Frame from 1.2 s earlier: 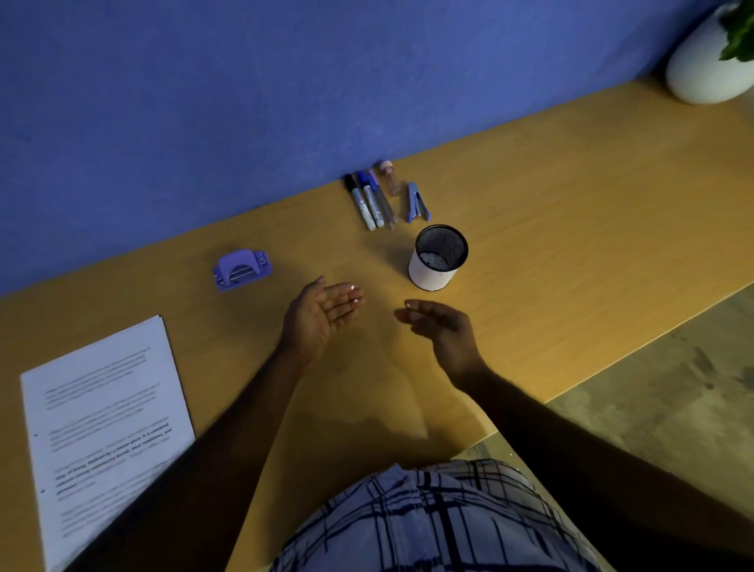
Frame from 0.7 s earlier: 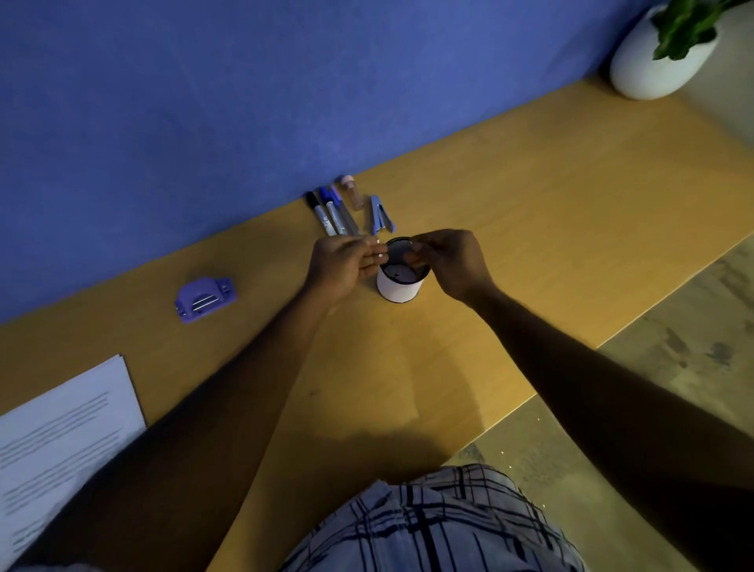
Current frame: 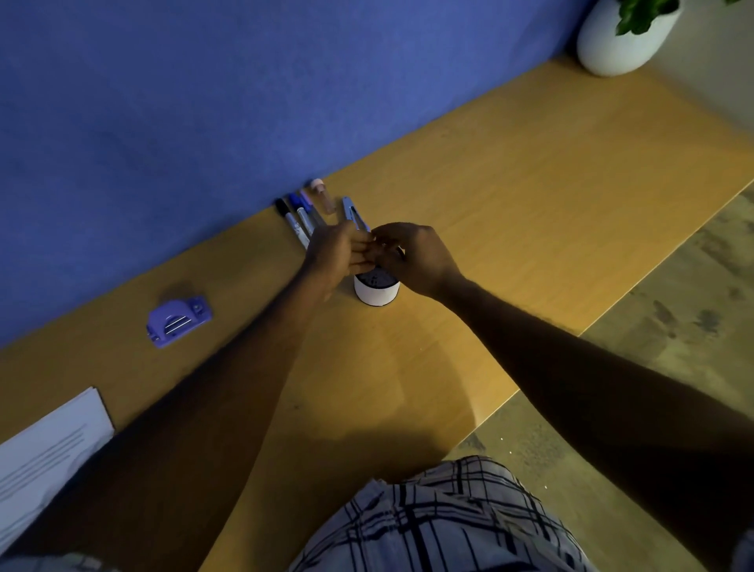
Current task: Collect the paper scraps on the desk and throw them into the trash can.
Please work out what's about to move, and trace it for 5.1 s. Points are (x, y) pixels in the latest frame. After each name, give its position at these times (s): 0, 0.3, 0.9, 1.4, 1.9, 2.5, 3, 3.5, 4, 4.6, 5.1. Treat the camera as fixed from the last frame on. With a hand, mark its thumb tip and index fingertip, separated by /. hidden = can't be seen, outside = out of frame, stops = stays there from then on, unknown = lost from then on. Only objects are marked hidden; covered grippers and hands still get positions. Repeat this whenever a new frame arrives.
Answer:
small white paper scrap: hidden hidden hidden (262, 416) (262, 416) (258, 417) (213, 415) (235, 344) (366, 238) hidden hidden
left hand: (354, 231)/(375, 238) (342, 227)/(365, 240) (344, 233)/(365, 247) (301, 286)/(319, 287) (251, 419)/(248, 417) (260, 414)/(256, 413) (215, 413)/(225, 420) (229, 345)/(248, 342) (367, 236)/(369, 248) (375, 244)/(374, 252) (384, 251)/(373, 256)
right hand: (379, 252)/(374, 239) (390, 249)/(377, 239) (394, 245)/(386, 246) (381, 272)/(372, 265) (316, 394)/(308, 388) (316, 411)/(310, 400) (274, 411)/(273, 406) (244, 352)/(233, 342) (378, 251)/(370, 247) (393, 250)/(385, 249) (398, 250)/(383, 247)

